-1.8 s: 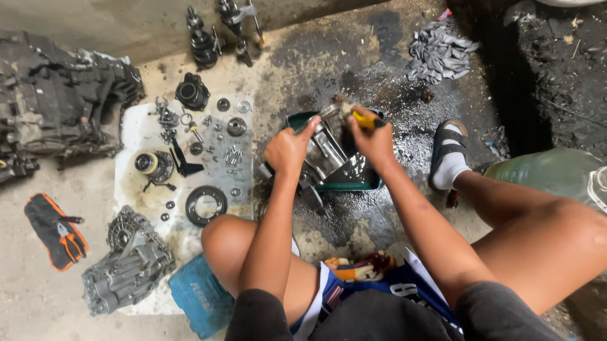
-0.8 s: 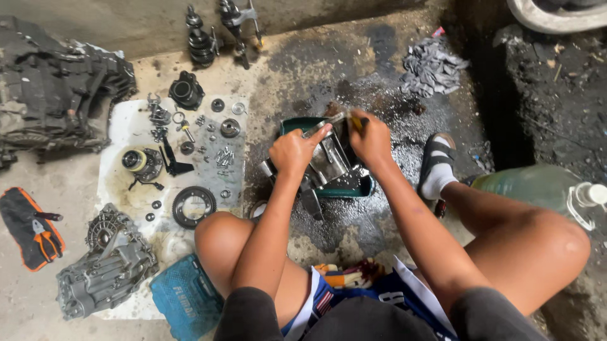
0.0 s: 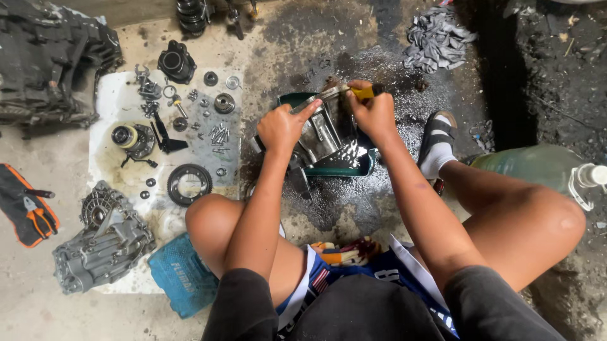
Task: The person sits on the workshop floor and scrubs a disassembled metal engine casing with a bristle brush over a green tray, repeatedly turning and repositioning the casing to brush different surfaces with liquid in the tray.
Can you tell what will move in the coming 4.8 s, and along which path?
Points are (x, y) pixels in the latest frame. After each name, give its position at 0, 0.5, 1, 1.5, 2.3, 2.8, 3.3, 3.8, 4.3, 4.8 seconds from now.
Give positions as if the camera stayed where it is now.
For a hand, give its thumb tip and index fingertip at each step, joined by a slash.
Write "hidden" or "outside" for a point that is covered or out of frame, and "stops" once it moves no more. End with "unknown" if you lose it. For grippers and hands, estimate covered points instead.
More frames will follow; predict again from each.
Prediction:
silver metal engine casing: (316, 135) (318, 136) (318, 138) (319, 140) (321, 141) (322, 137) (324, 141) (324, 142) (327, 138) (328, 138)
yellow-handled bristle brush: (361, 92) (365, 126) (356, 146) (358, 149) (365, 145) (370, 125) (367, 127) (367, 117) (382, 111) (378, 104)
left hand: (318, 105)/(287, 123) (319, 108)/(288, 128) (314, 114)/(283, 127) (315, 117)/(284, 133) (324, 116)/(289, 132) (322, 114)/(290, 122) (326, 116)/(294, 129) stops
right hand: (349, 102)/(350, 94) (350, 131)/(348, 121) (349, 153)/(342, 144) (353, 158)/(344, 150) (352, 157)/(347, 146) (353, 128)/(359, 115) (356, 120)/(359, 110) (355, 116)/(360, 105) (362, 113)/(365, 105) (361, 105)/(367, 98)

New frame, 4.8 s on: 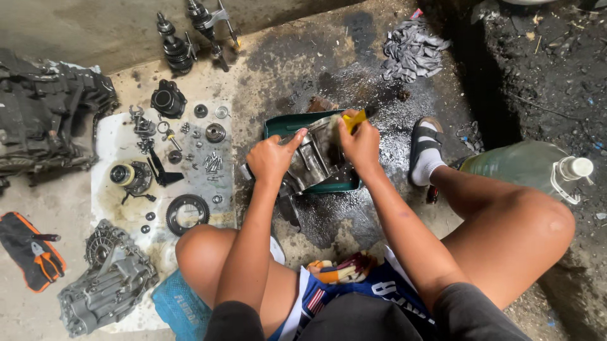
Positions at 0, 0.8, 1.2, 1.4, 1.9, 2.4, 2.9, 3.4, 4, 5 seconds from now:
silver metal engine casing: (309, 157) (309, 156) (312, 158) (310, 158) (303, 163) (303, 162) (304, 154) (289, 157) (294, 148) (303, 159)
yellow-handled bristle brush: (352, 120) (353, 150) (352, 139) (352, 130) (339, 150) (340, 133) (365, 153) (335, 175) (338, 140) (344, 141)
left hand: (304, 134)/(278, 148) (307, 130)/(280, 151) (309, 133)/(280, 154) (305, 131)/(277, 150) (301, 136)/(275, 154) (298, 132)/(273, 154) (273, 141)/(253, 156) (246, 144)/(235, 157) (270, 132)/(248, 152) (284, 146)/(258, 159)
right hand: (336, 123)/(341, 115) (342, 147)/(343, 137) (343, 142)/(344, 132) (340, 138)/(343, 126) (320, 151)/(322, 139) (321, 142)/(322, 132) (357, 147)/(361, 146) (331, 179)/(330, 168) (329, 139)/(330, 131) (331, 142)/(330, 136)

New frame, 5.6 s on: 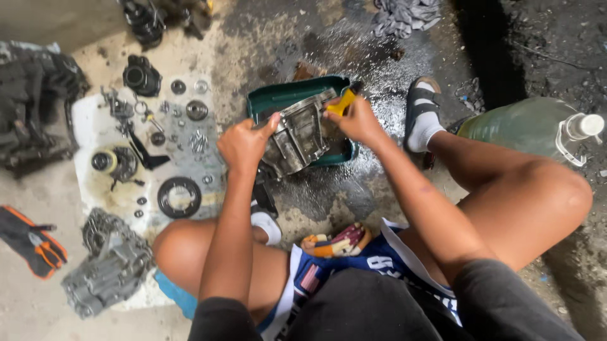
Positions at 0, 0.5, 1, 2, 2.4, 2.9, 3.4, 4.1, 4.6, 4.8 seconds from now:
yellow-handled bristle brush: (342, 102) (347, 110) (341, 123) (332, 104) (334, 112) (343, 120) (338, 115) (351, 108) (338, 124) (342, 111)
left hand: (281, 120)/(251, 137) (286, 116)/(255, 133) (275, 117)/(246, 133) (270, 116)/(243, 137) (280, 115)/(252, 133) (286, 102)/(256, 124) (299, 102)/(269, 120) (297, 102)/(267, 121) (284, 105)/(256, 126) (280, 104)/(252, 121)
right hand: (327, 109)/(330, 105) (331, 115)/(334, 109) (328, 126)/(330, 120) (321, 114)/(326, 113) (326, 114)/(326, 105) (330, 123)/(330, 111) (332, 112)/(332, 100) (336, 116)/(338, 106) (327, 123)/(327, 112) (332, 121)/(333, 112)

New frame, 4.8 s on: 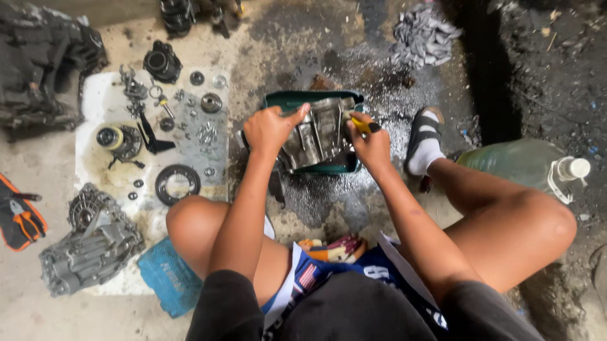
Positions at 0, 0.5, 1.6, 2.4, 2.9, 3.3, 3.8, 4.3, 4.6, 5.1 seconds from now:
silver metal engine casing: (311, 134) (305, 133) (293, 127) (291, 129) (293, 131) (299, 136) (302, 137) (303, 141) (302, 135) (308, 135)
yellow-handled bristle brush: (361, 125) (359, 145) (328, 163) (350, 123) (337, 123) (334, 111) (336, 123) (339, 118) (331, 137) (337, 126)
left hand: (307, 109)/(276, 121) (292, 111)/(263, 126) (247, 98)/(241, 114) (259, 102)/(245, 109) (270, 103)/(254, 108) (277, 108)/(262, 112) (280, 109)/(265, 113) (281, 113)/(267, 117) (278, 110)/(262, 114) (287, 109)/(271, 116)
right hand: (350, 133)/(352, 125) (347, 140)/(349, 133) (325, 168)/(326, 158) (339, 127)/(341, 116) (330, 123)/(330, 110) (326, 121)/(336, 126) (332, 130)/(336, 130) (328, 128)/(337, 132) (326, 142)/(331, 143) (333, 125)/(339, 126)

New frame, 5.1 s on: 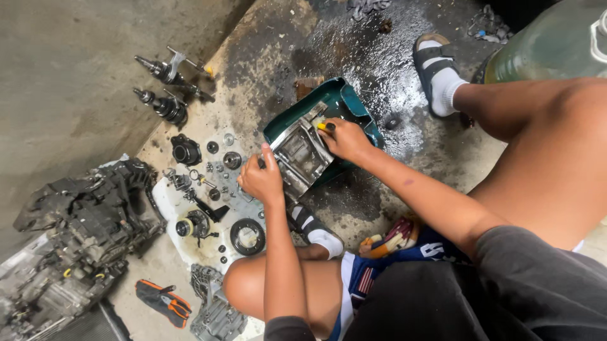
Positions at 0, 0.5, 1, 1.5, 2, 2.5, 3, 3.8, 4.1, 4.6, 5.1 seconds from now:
yellow-handled bristle brush: (324, 127) (326, 118) (329, 131) (328, 136) (319, 119) (329, 131) (338, 145) (332, 146) (337, 146) (333, 149) (344, 142)
left hand: (267, 146)/(261, 157) (263, 145)/(256, 155) (261, 146)/(254, 156) (259, 146)/(255, 157) (259, 147)/(252, 156) (256, 149)/(250, 157) (248, 152)/(248, 160) (247, 158)/(247, 164) (251, 154)/(247, 160) (254, 154)/(249, 159) (259, 151)/(253, 158)
right hand: (319, 129)/(327, 125) (323, 132)/(332, 130) (323, 135)/(340, 138) (323, 140)/(334, 139) (323, 136)/(332, 131) (323, 138)/(343, 146) (323, 147)/(326, 148) (324, 153)/(337, 161) (328, 154)/(340, 159) (332, 158)/(340, 155) (336, 145)/(346, 147)

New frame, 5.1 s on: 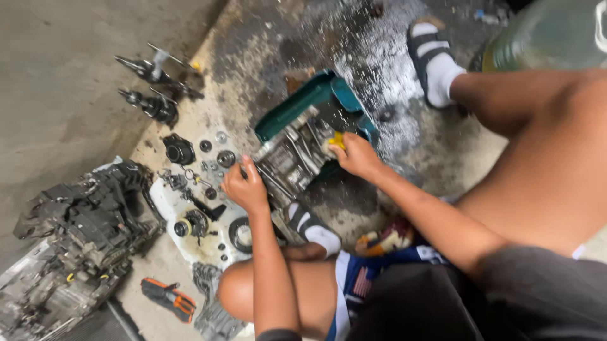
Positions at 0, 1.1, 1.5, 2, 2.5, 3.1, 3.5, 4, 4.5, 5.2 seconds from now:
silver metal engine casing: (294, 156) (292, 150) (288, 153) (288, 160) (294, 164) (286, 136) (292, 138) (293, 134) (289, 135) (283, 136)
yellow-handled bristle brush: (336, 141) (334, 117) (333, 121) (361, 124) (353, 148) (349, 116) (339, 132) (336, 143) (331, 139) (346, 139)
left hand: (247, 157)/(242, 163) (249, 150)/(244, 159) (244, 154)/(239, 163) (241, 157)/(241, 171) (244, 174)/(252, 185) (232, 163)/(241, 166) (236, 164)/(244, 170) (238, 162)/(247, 172) (232, 158)/(245, 169) (221, 153)/(234, 157)
right hand: (327, 146)/(337, 146) (323, 120)/(332, 119) (320, 131)/(335, 132) (350, 119)/(352, 125) (338, 128)/(323, 128) (333, 104)/(322, 109) (335, 132)/(338, 126) (341, 147)/(332, 136) (331, 142)/(326, 137) (345, 144)/(341, 136)

